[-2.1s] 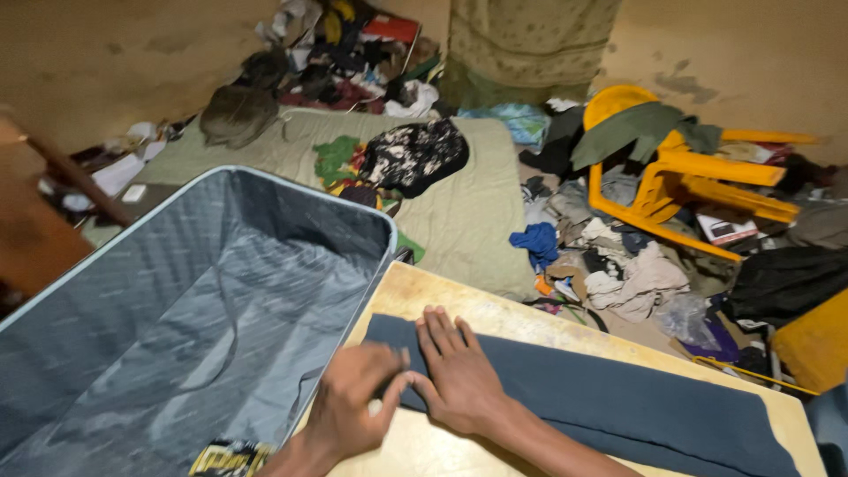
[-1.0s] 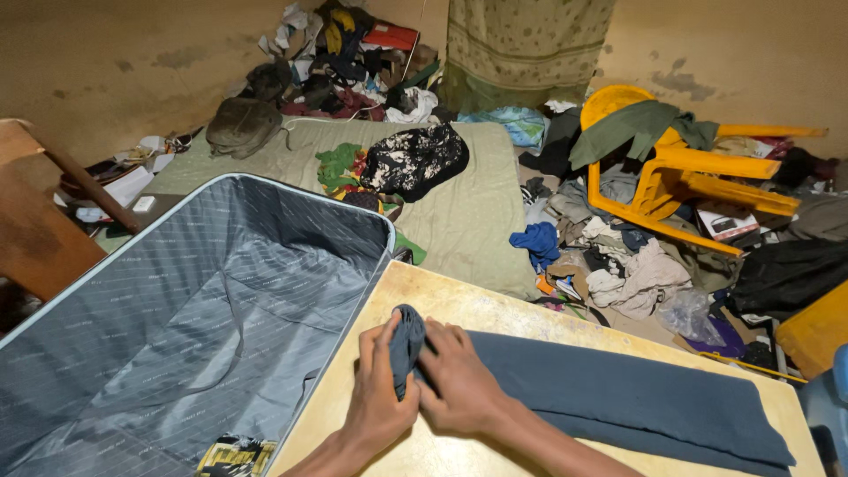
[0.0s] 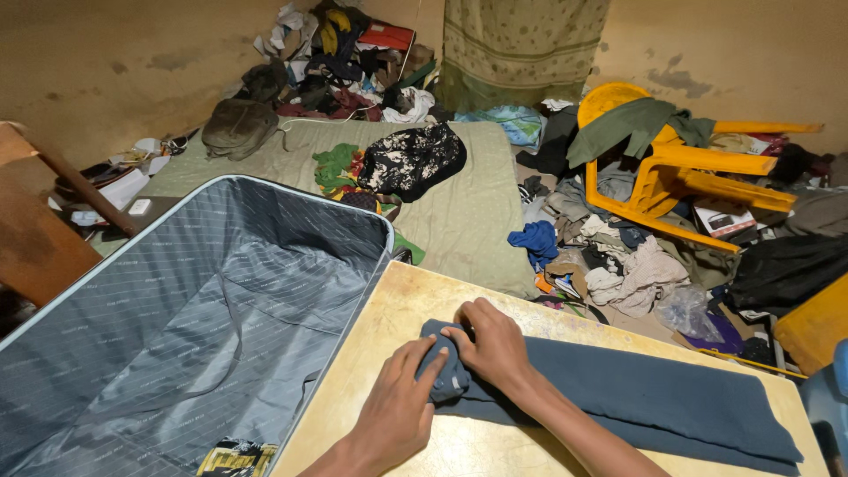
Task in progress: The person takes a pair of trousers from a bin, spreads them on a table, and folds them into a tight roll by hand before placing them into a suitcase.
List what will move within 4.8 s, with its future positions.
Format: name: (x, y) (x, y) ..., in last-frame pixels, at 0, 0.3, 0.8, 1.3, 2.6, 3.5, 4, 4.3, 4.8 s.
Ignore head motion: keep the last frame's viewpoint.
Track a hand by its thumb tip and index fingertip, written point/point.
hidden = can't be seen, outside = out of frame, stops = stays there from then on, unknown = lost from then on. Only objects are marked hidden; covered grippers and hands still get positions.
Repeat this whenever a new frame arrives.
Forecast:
dark blue-grey trousers: (607, 395) (611, 394) (604, 392) (619, 397) (632, 397) (631, 390) (624, 403) (625, 397) (618, 400)
left hand: (423, 405)/(438, 353) (429, 409)/(446, 364) (434, 388)/(433, 348) (479, 414)/(481, 344) (501, 430)/(542, 373) (514, 423)/(534, 390) (513, 430)/(532, 396) (523, 398)/(518, 378) (468, 359)/(507, 349)
right hand: (445, 330)/(463, 324) (451, 360)/(460, 336) (454, 399)/(463, 349) (483, 410)/(488, 365) (567, 428)/(560, 397) (569, 398)/(564, 392) (556, 422)/(550, 386) (529, 426)/(533, 388) (521, 425)/(529, 410)

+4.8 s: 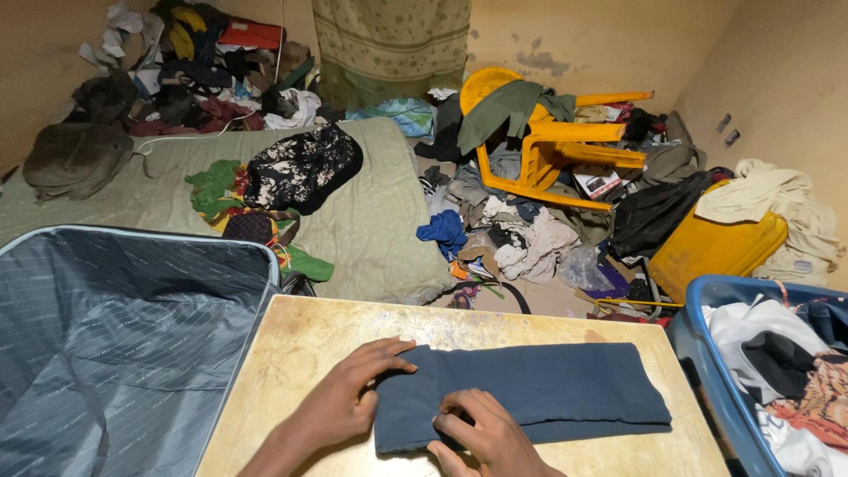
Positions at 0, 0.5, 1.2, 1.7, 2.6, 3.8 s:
dark blue-grey trousers: (519, 395) (501, 394) (479, 398) (459, 394) (450, 398) (462, 395)
left hand: (369, 395)/(408, 373) (389, 400)/(401, 373) (409, 374)/(408, 376) (402, 387)/(399, 358) (418, 384)/(424, 368) (454, 429)/(447, 417)
right hand: (435, 448)/(441, 428) (440, 457)/(447, 441) (437, 447)/(440, 423) (411, 455)/(409, 450) (474, 405)/(477, 388) (472, 385)/(458, 379)

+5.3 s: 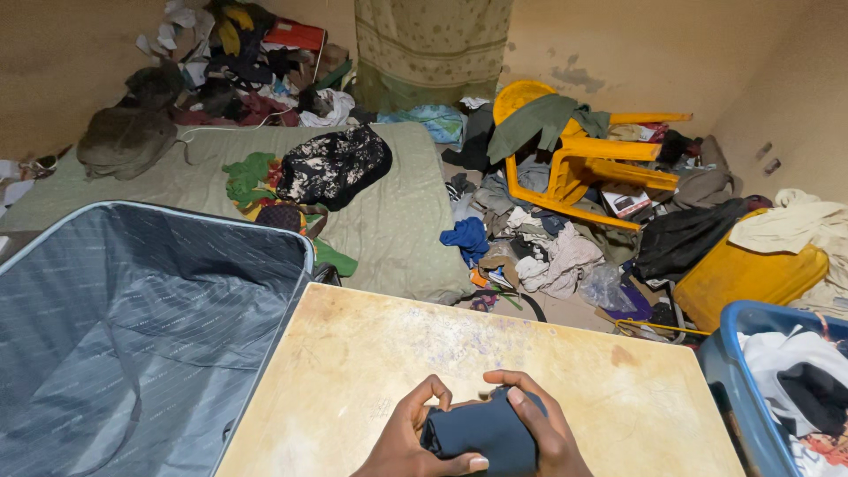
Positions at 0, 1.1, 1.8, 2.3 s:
dark blue-grey trousers: (484, 435) (311, 396) (180, 415) (220, 458)
left hand: (479, 452)/(449, 406) (314, 366)/(320, 375) (165, 399)/(157, 391) (211, 431)/(200, 447)
right hand: (516, 390)/(492, 386) (338, 337)/(342, 350) (228, 381)/(227, 346) (246, 349)/(257, 331)

